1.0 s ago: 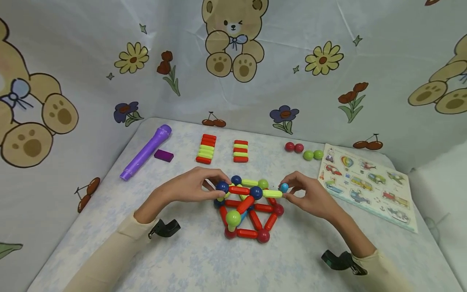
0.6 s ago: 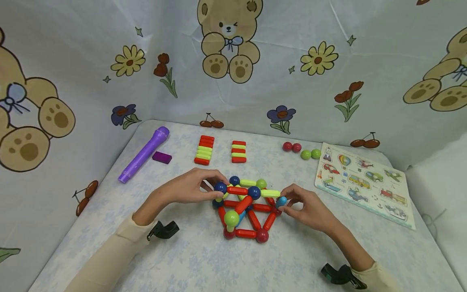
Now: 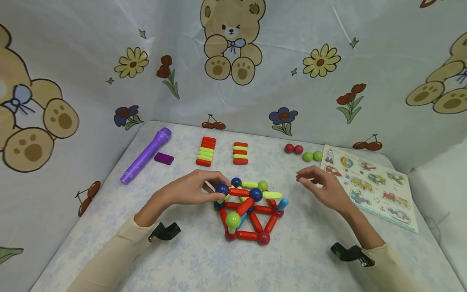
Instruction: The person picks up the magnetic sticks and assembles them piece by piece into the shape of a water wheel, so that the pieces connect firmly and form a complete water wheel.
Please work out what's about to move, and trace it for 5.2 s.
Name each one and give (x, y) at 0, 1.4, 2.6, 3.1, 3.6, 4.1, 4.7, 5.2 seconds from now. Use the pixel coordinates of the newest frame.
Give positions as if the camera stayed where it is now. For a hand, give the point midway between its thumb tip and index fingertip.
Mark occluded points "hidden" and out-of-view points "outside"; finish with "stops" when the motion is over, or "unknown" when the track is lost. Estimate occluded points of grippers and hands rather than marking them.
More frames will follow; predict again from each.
green magnetic ball: (308, 157) (292, 182) (289, 195) stops
red magnetic stick: (240, 161) (240, 161) (240, 161) (240, 161) (240, 161) (241, 163) (275, 172) (292, 172)
right hand: (302, 178) (294, 183) (284, 199) (284, 196) (260, 166) (247, 168) (280, 175) (298, 177)

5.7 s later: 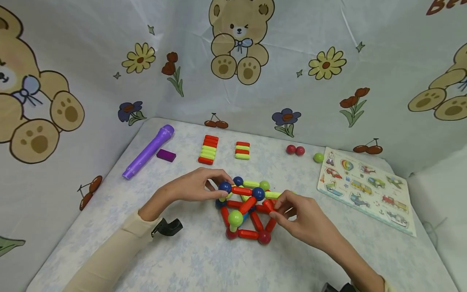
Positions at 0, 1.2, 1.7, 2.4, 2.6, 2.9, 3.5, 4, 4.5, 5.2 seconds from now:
yellow-green magnetic stick: (242, 157) (242, 157) (242, 157) (252, 161) (249, 164) (249, 165) (287, 159) (290, 211) (272, 231) (270, 232)
right hand: (277, 214) (281, 169) (256, 161) (259, 165) (264, 167) (254, 167) (290, 161) (294, 213) (275, 234) (281, 233)

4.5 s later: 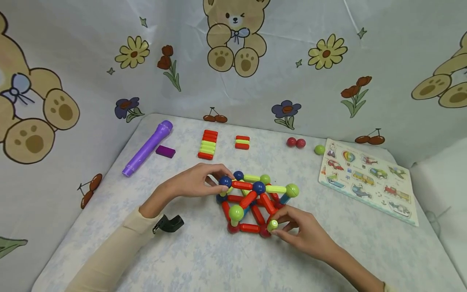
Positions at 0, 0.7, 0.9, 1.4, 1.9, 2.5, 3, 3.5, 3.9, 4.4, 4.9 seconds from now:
green magnetic ball: (319, 150) (319, 150) (319, 150) (319, 150) (314, 154) (316, 159) (296, 202) (279, 221) stops
left hand: (233, 186) (233, 186) (233, 186) (233, 187) (232, 186) (233, 186) (234, 186) (233, 186) (233, 186) (232, 185) (210, 164)
right hand: (276, 229) (282, 228) (302, 214) (325, 152) (314, 153) (319, 157) (299, 204) (283, 223) (280, 224) (291, 192) (293, 194)

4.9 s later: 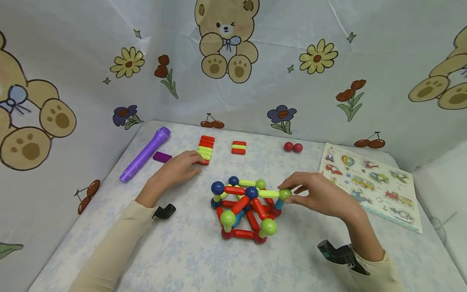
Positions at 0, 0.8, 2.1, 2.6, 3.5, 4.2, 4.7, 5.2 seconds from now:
red magnetic stick: (204, 162) (215, 186) (222, 204) stops
yellow-green magnetic stick: (204, 157) (204, 157) (204, 157) (204, 157) (198, 165) (225, 177) (249, 221) (252, 226)
left hand: (205, 169) (218, 190) (226, 211) (221, 195) (203, 167) (232, 182) (255, 226) (258, 230)

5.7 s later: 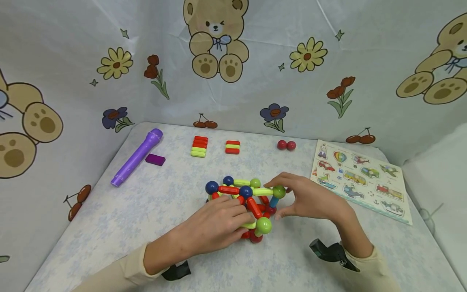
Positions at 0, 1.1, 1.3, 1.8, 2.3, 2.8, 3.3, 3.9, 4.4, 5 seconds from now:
red magnetic stick: (232, 151) (232, 151) (229, 151) (245, 158) (270, 173) (277, 173) (271, 204) (269, 212) (269, 215) (271, 211)
left hand: (253, 230) (227, 197) (225, 196) (223, 196) (221, 194) (220, 194) (220, 193) (221, 193) (220, 193) (212, 196)
right hand: (272, 203) (245, 157) (237, 157) (247, 161) (273, 175) (281, 177) (277, 206) (276, 214) (274, 219) (280, 198)

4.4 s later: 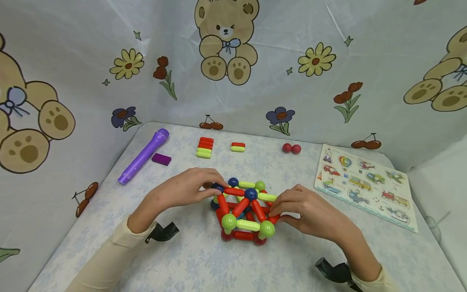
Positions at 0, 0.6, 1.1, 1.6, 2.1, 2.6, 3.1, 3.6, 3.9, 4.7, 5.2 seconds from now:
magnetic water wheel structure: (247, 211) (248, 211) (249, 210) (249, 204) (250, 190) (250, 186) (250, 186) (252, 183) (253, 177) (252, 178) (252, 186)
blue magnetic stick: hidden hidden hidden hidden hidden hidden hidden hidden hidden (282, 181) (284, 191)
green magnetic ball: (284, 196) (284, 196) (285, 201) (284, 193) (283, 178) (283, 175) (283, 175) (286, 177) (287, 179) (288, 191) (286, 207)
red magnetic stick: (258, 211) (258, 211) (258, 211) (258, 203) (259, 186) (259, 183) (259, 184) (260, 187) (260, 189) (258, 199) (257, 210)
yellow-green magnetic stick: (261, 235) (261, 235) (262, 236) (262, 227) (262, 208) (263, 205) (263, 206) hidden hidden hidden hidden
green magnetic ball: (267, 229) (267, 229) (267, 229) (268, 220) (268, 201) (267, 198) (267, 197) (267, 202) (266, 205) (263, 213) (261, 220)
red magnetic stick: (223, 204) (223, 204) (222, 205) (224, 198) (226, 181) (227, 179) (227, 178) (227, 182) (226, 182) (224, 194) (222, 205)
yellow-green magnetic stick: (248, 225) (248, 225) (248, 225) (249, 216) (250, 197) (250, 194) (250, 194) (250, 199) (250, 201) (247, 210) (245, 216)
red magnetic stick: (274, 217) (276, 214) (276, 214) (276, 206) (275, 189) (275, 185) (275, 186) (276, 189) (277, 191) (274, 202) (272, 213)
left hand: (226, 194) (217, 197) (223, 206) (227, 199) (231, 183) (230, 182) (231, 181) (228, 176) (230, 171) (232, 170) (232, 176)
right hand: (279, 222) (285, 201) (275, 211) (272, 202) (272, 188) (273, 185) (271, 184) (276, 181) (274, 176) (276, 175) (278, 184)

